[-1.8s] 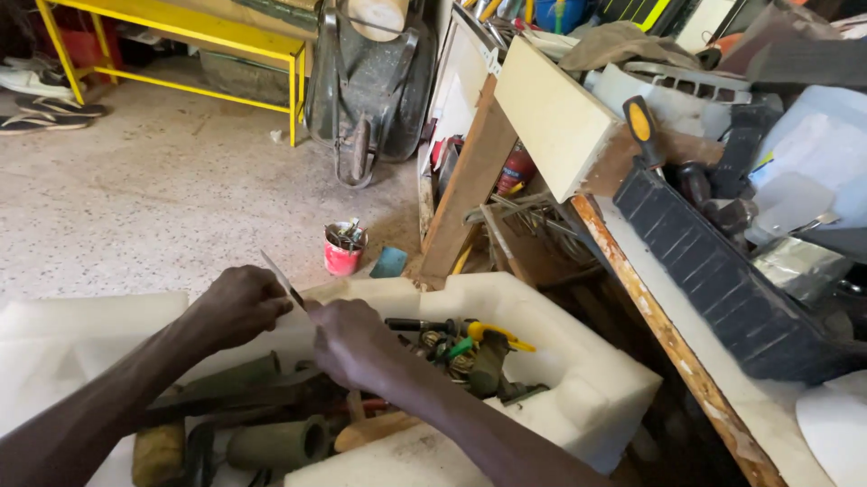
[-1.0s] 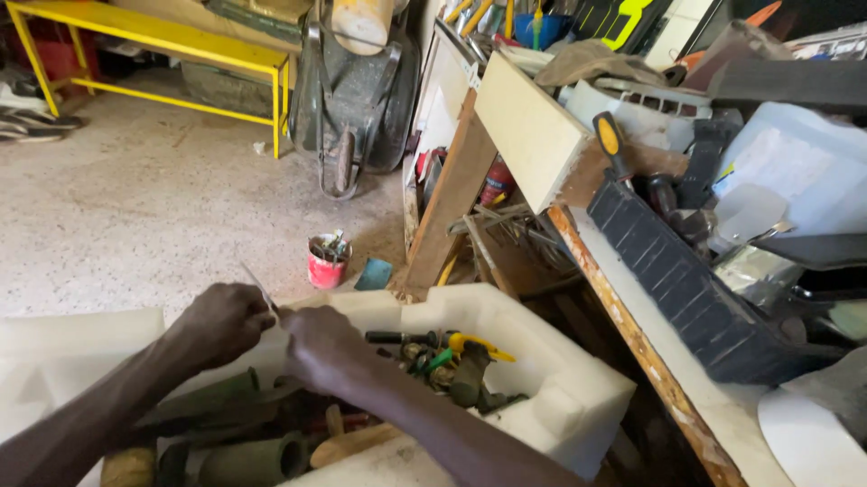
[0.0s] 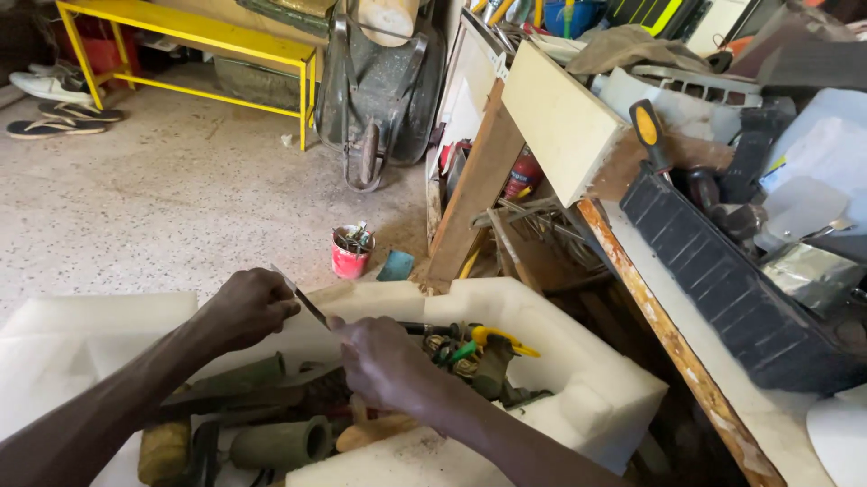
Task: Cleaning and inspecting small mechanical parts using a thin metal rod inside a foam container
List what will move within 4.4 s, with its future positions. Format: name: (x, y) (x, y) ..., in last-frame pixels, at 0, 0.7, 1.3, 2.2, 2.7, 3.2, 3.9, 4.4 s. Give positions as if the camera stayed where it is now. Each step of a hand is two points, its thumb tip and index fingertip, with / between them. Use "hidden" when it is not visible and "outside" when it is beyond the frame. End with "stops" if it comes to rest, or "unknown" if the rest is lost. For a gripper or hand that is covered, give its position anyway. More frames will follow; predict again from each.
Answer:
thin metal hacksaw blade: (310, 306) (284, 276) (289, 274) (318, 280) (330, 313) (333, 309) (449, 188) (355, 335)
left hand: (297, 303)/(291, 305) (300, 306)/(289, 306) (300, 303)/(292, 303) (295, 304)/(290, 299) (298, 305)/(290, 299) (301, 301)/(287, 304) (300, 302)/(300, 289) (304, 306)/(289, 297)
right hand: (333, 356)/(328, 340) (315, 339)/(300, 317) (317, 315)/(302, 297) (346, 316)/(333, 291) (343, 340)/(331, 321) (349, 333)/(335, 295) (440, 150)/(436, 180) (347, 328)/(342, 340)

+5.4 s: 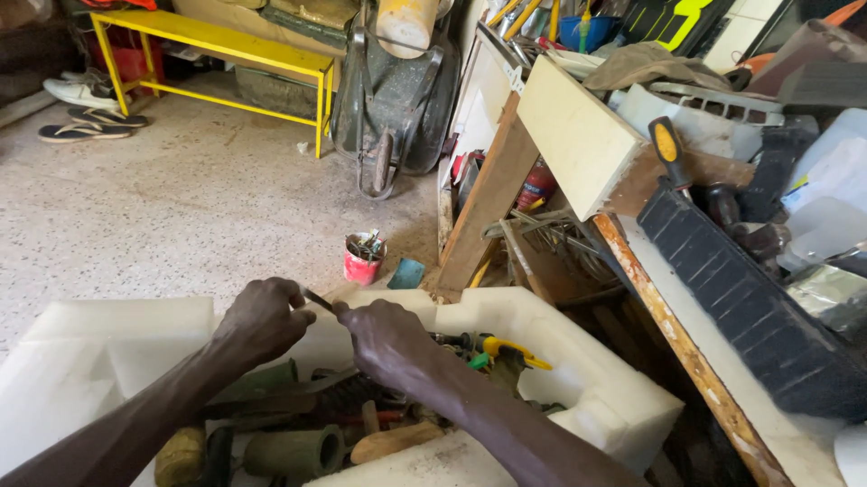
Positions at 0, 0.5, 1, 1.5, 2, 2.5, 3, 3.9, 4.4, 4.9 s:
thin metal hacksaw blade: (322, 302) (327, 303) (325, 301) (381, 374) (391, 357) (359, 238) (357, 282) (314, 291) (323, 298) (321, 291)
right hand: (362, 335)/(340, 316) (344, 335)/(342, 315) (340, 339)/(337, 330) (322, 318)/(320, 314) (356, 303)/(344, 280) (390, 267)/(385, 268) (396, 300)/(400, 304) (349, 327)/(332, 321) (364, 338)/(349, 327) (354, 330)/(331, 317)

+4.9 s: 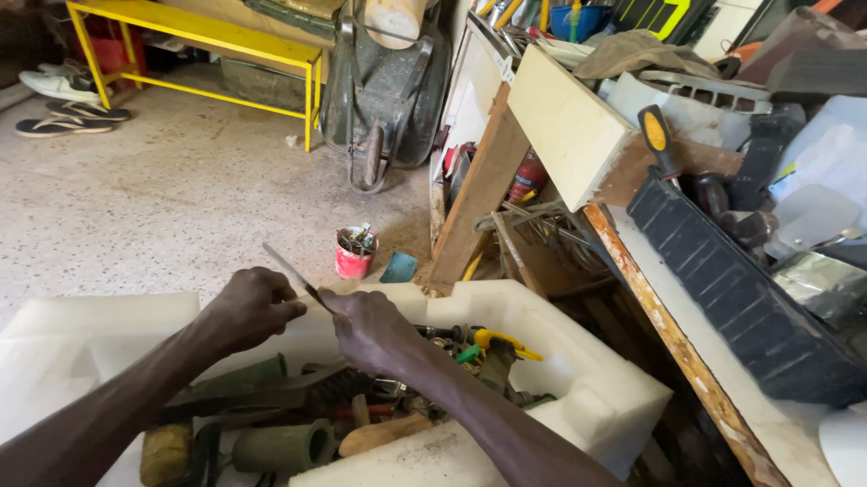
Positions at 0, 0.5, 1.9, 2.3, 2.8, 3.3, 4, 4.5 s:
thin metal hacksaw blade: (306, 285) (311, 295) (292, 280) (310, 304) (302, 294) (310, 297) (317, 300) (310, 301)
right hand: (340, 324)/(317, 312) (357, 331)/(334, 320) (329, 331)/(311, 303) (355, 357)/(331, 330) (343, 343)/(325, 314) (348, 346)/(329, 325) (351, 358)/(335, 324) (346, 347)/(327, 313)

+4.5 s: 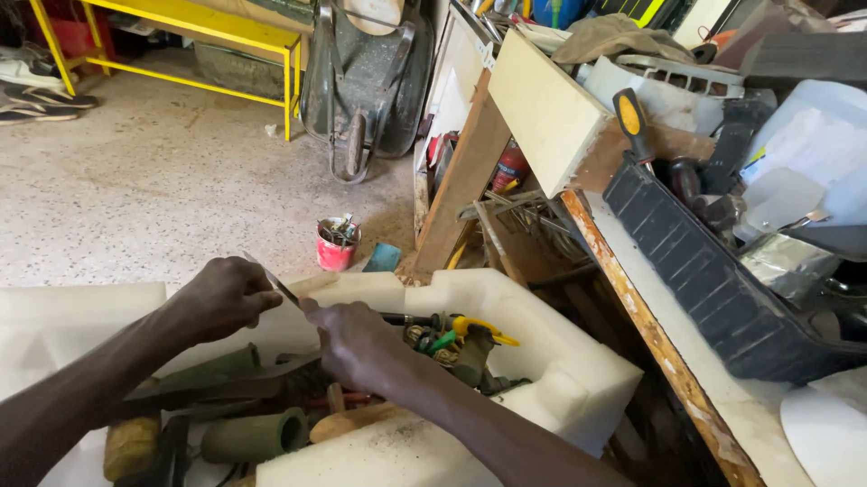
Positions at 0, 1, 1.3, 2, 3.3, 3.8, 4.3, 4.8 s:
right hand: (322, 336)/(302, 303) (310, 330)/(295, 301) (309, 326)/(288, 296) (305, 329)/(288, 297) (324, 333)/(304, 310) (331, 343)/(315, 318) (312, 334)/(302, 303) (327, 329)/(300, 294)

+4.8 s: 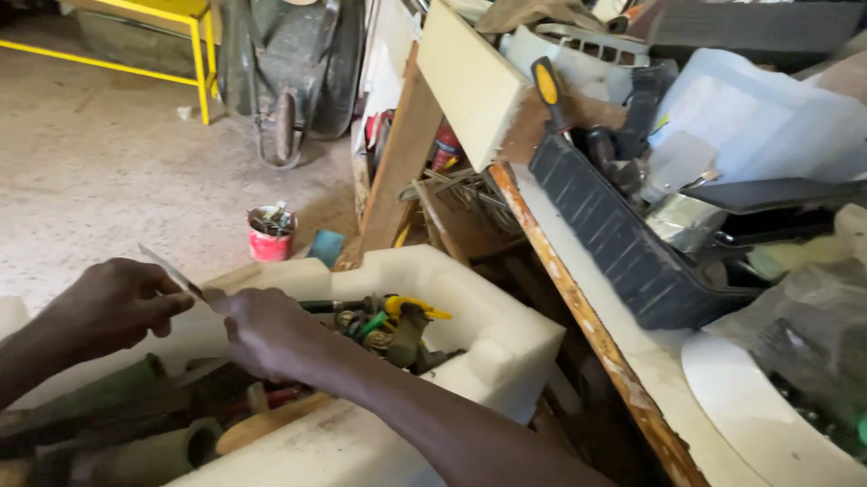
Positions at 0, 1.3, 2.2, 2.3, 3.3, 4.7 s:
thin metal hacksaw blade: (182, 280) (184, 272) (212, 285) (209, 285) (181, 265) (240, 354)
pale translucent plastic tube: (233, 277) (238, 270) (234, 276) (233, 275) (242, 272) (190, 260)
left hand: (190, 300)/(185, 317) (197, 296)/(190, 308) (193, 296)/(181, 309) (196, 294)/(185, 305) (213, 299)/(198, 321) (177, 283)/(191, 264)
right hand: (235, 329)/(201, 294) (239, 320)/(204, 287) (257, 328)/(219, 296) (260, 335)/(218, 295) (228, 312)/(210, 295) (216, 280)/(223, 229)

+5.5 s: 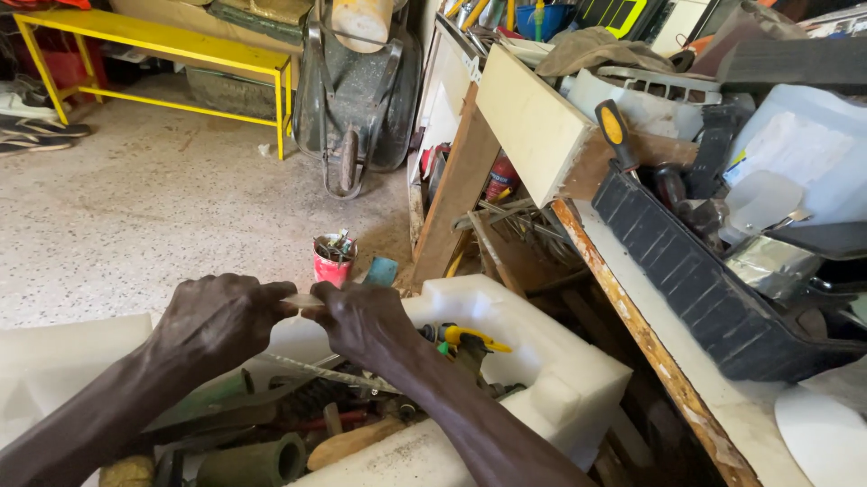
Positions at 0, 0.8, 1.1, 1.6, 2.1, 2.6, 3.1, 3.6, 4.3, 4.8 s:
thin metal hacksaw blade: (349, 377) (319, 373) (332, 364) (371, 328) (314, 279) (292, 311) (279, 309) (276, 305) (276, 302) (270, 299)
pale translucent plastic tube: (302, 302) (296, 284) (284, 277) (259, 255) (298, 298) (303, 301) (299, 301) (305, 300) stops
left hand: (270, 309)/(286, 304) (259, 303)/(271, 281) (253, 287)/(255, 278) (233, 275)/(228, 280) (275, 316)/(276, 306) (272, 320)/(263, 315) (264, 321)/(266, 315) (271, 318)/(270, 308) (270, 313)/(269, 306) (269, 316)/(268, 319)
right hand: (309, 313)/(324, 301) (336, 365)/(362, 374) (342, 380)/(344, 370) (374, 326)/(385, 339) (345, 311)/(341, 299) (321, 340)/(315, 333) (333, 345)/(309, 316) (320, 343)/(304, 321) (315, 342)/(308, 335) (315, 340)/(301, 327)

